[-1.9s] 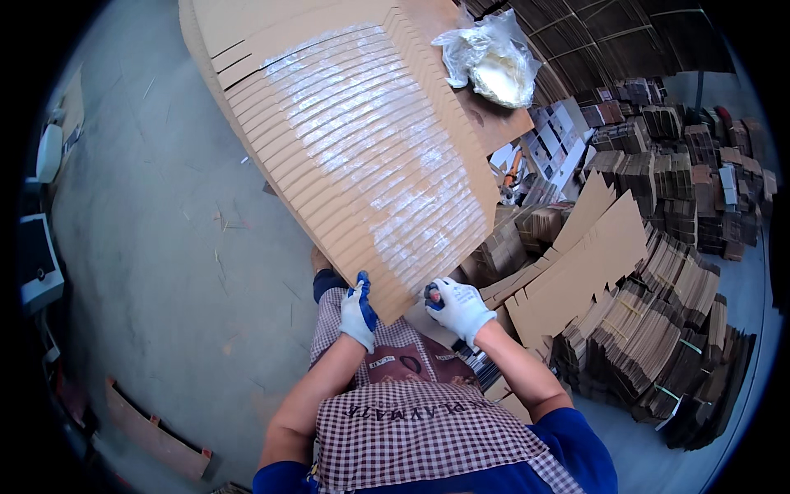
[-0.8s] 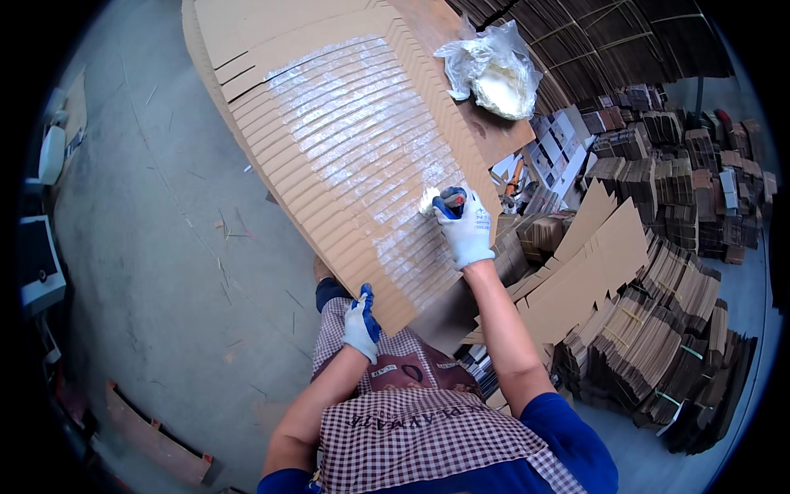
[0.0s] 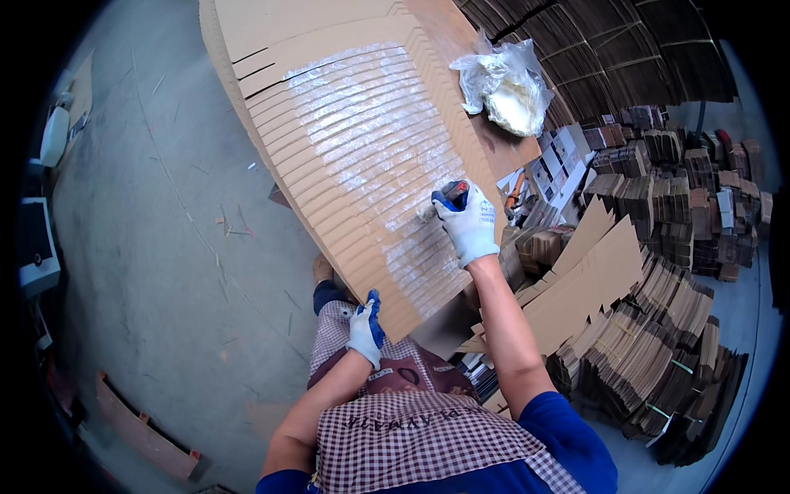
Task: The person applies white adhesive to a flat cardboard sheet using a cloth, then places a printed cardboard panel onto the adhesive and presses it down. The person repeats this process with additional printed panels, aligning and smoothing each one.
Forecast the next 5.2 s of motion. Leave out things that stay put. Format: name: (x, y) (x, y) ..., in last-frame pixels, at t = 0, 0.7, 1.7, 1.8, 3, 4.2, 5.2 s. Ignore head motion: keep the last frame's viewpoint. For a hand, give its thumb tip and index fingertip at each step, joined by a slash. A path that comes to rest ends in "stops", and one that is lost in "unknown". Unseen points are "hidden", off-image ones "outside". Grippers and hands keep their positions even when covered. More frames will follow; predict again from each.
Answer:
glue brush: (444, 198) (406, 233) (458, 240) (456, 235) hidden hidden hidden
left hand: (371, 295)/(377, 291) (376, 292)/(382, 292) (287, 265)/(294, 259) (281, 253)/(289, 246) (173, 238)/(180, 243) (108, 153)/(115, 156) (114, 53)/(116, 58)
right hand: (433, 200)/(447, 193) (402, 248)/(409, 227) (454, 240)/(460, 232) (454, 236)/(461, 228) (511, 177)/(494, 169) outside outside

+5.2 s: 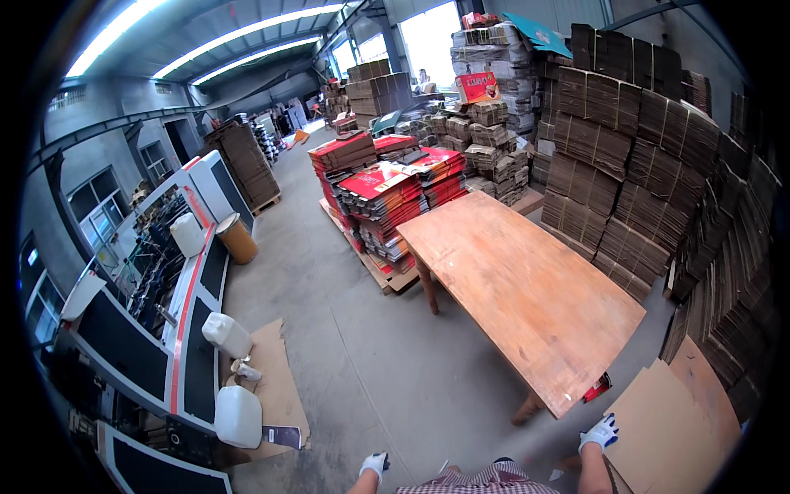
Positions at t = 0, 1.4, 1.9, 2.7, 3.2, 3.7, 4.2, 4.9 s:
red printed cardboard carton: (660, 435) (666, 455) (665, 371) (530, 354) (527, 352) (529, 353) (519, 350) (514, 358)
left hand: (389, 451)/(393, 456) (446, 337)/(445, 347) (530, 342)/(531, 355) (493, 312)/(498, 300) (524, 349)/(537, 330) stops
right hand: (582, 436)/(617, 414) (614, 431)/(628, 428) (656, 369)/(670, 358) (524, 385)/(548, 391) (559, 397)/(568, 404) (587, 416)/(586, 417) (585, 359)/(594, 348) (572, 351)/(580, 344)

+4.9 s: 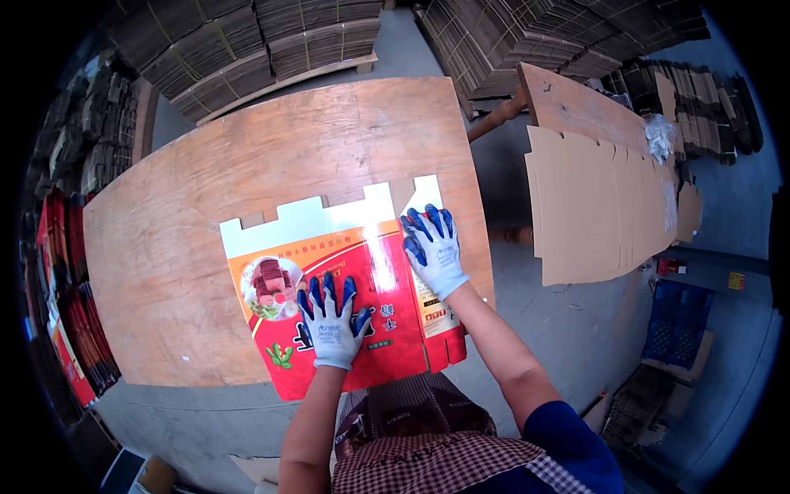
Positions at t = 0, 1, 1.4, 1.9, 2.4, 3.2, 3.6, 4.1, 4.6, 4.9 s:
red printed cardboard carton: (346, 294) (340, 297) (353, 296) (349, 292) (335, 294) (267, 293) hidden hidden hidden hidden
red printed cardboard carton: (601, 204) (601, 204) (601, 204) (598, 203) (555, 238) (389, 268) (358, 288) (355, 287) (348, 294) (350, 297)
right hand: (408, 243)/(405, 221) (412, 299)/(427, 269) (442, 311)/(463, 281) (532, 248)/(550, 224) (673, 324)/(670, 293) (467, 292)/(466, 266) (434, 306)/(438, 281) (436, 314)/(442, 292) (500, 276)/(497, 266) (501, 265)/(493, 254)

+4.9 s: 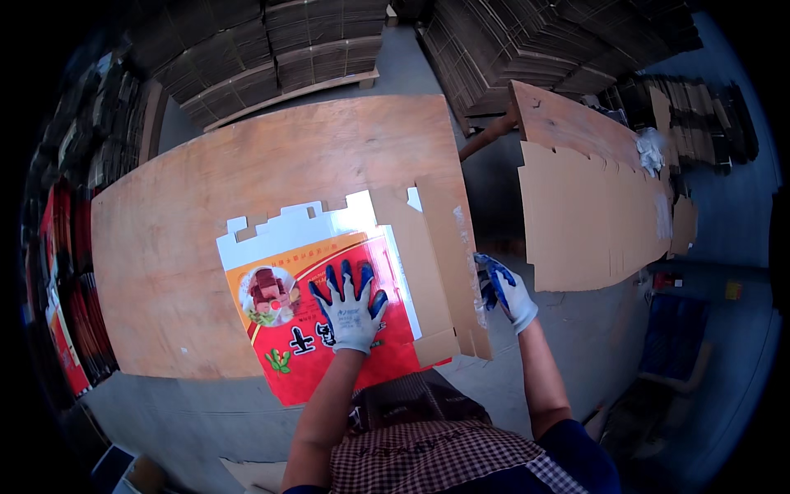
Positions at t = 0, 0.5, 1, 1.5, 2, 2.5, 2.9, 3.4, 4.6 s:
red printed cardboard carton: (343, 300) (337, 302) (336, 304) (337, 299) (359, 282) (380, 266) (386, 262) (390, 265) hidden
red printed cardboard carton: (595, 216) (595, 216) (595, 216) (595, 216) (595, 216) (595, 216) (595, 216) (597, 221) (393, 273)
left hand: (383, 301)/(366, 273) (386, 301)/(369, 272) (387, 301)/(372, 277) (363, 302)/(338, 276) (294, 297)/(259, 288) (315, 280)/(277, 267) (321, 278)/(304, 258) (331, 279)/(318, 261) (300, 272)/(286, 247)
right hand: (487, 272)/(479, 262) (397, 247)/(392, 221) (390, 250)/(388, 222) (402, 306)/(406, 281) (421, 294)/(428, 269) (449, 259)/(479, 241) (444, 263)/(474, 241) (518, 262)/(539, 242) (443, 305)/(450, 286)

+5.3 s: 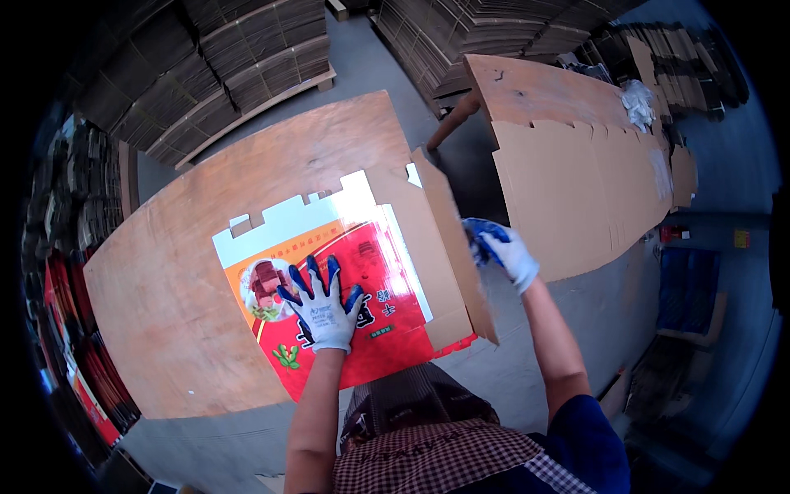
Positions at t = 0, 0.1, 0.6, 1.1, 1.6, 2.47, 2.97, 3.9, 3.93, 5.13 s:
red printed cardboard carton: (352, 287) (342, 283) (339, 283) (342, 283) (351, 284) (258, 278) hidden hidden hidden hidden
red printed cardboard carton: (580, 195) (580, 195) (580, 195) (580, 195) (582, 199) (397, 282) (353, 288) (342, 285) stops
right hand: (474, 233)/(464, 224) (444, 229)/(439, 210) (394, 227)/(388, 197) (405, 271)/(410, 245) (503, 242)/(532, 213) (523, 296)/(526, 264) (423, 305)/(427, 287) (401, 212)/(391, 187) (397, 214)/(388, 189) (391, 246)/(388, 213)

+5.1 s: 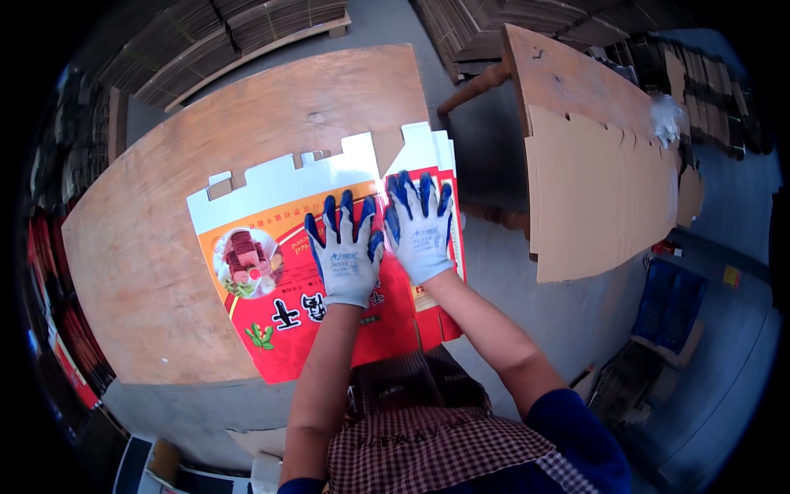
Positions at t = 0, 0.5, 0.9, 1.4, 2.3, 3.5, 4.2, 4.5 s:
red printed cardboard carton: (327, 257) (339, 262) (342, 255) (295, 267) hidden hidden hidden hidden
red printed cardboard carton: (601, 191) (601, 191) (602, 195) (530, 212) (345, 245) (328, 257) (337, 248) (350, 230)
left hand: (376, 239)/(368, 203) (358, 245)/(335, 212) (273, 259)/(227, 250) (256, 272)/(245, 248) (372, 249)/(350, 213) (375, 254)/(353, 220) (272, 264)/(225, 269) (284, 261)/(239, 264)
right hand: (389, 220)/(391, 184) (488, 251)/(525, 223) (539, 239)/(556, 213) (664, 351)/(673, 312) (503, 234)/(511, 218) (392, 186)/(394, 155) (451, 248)/(466, 221) (451, 224)/(467, 205)

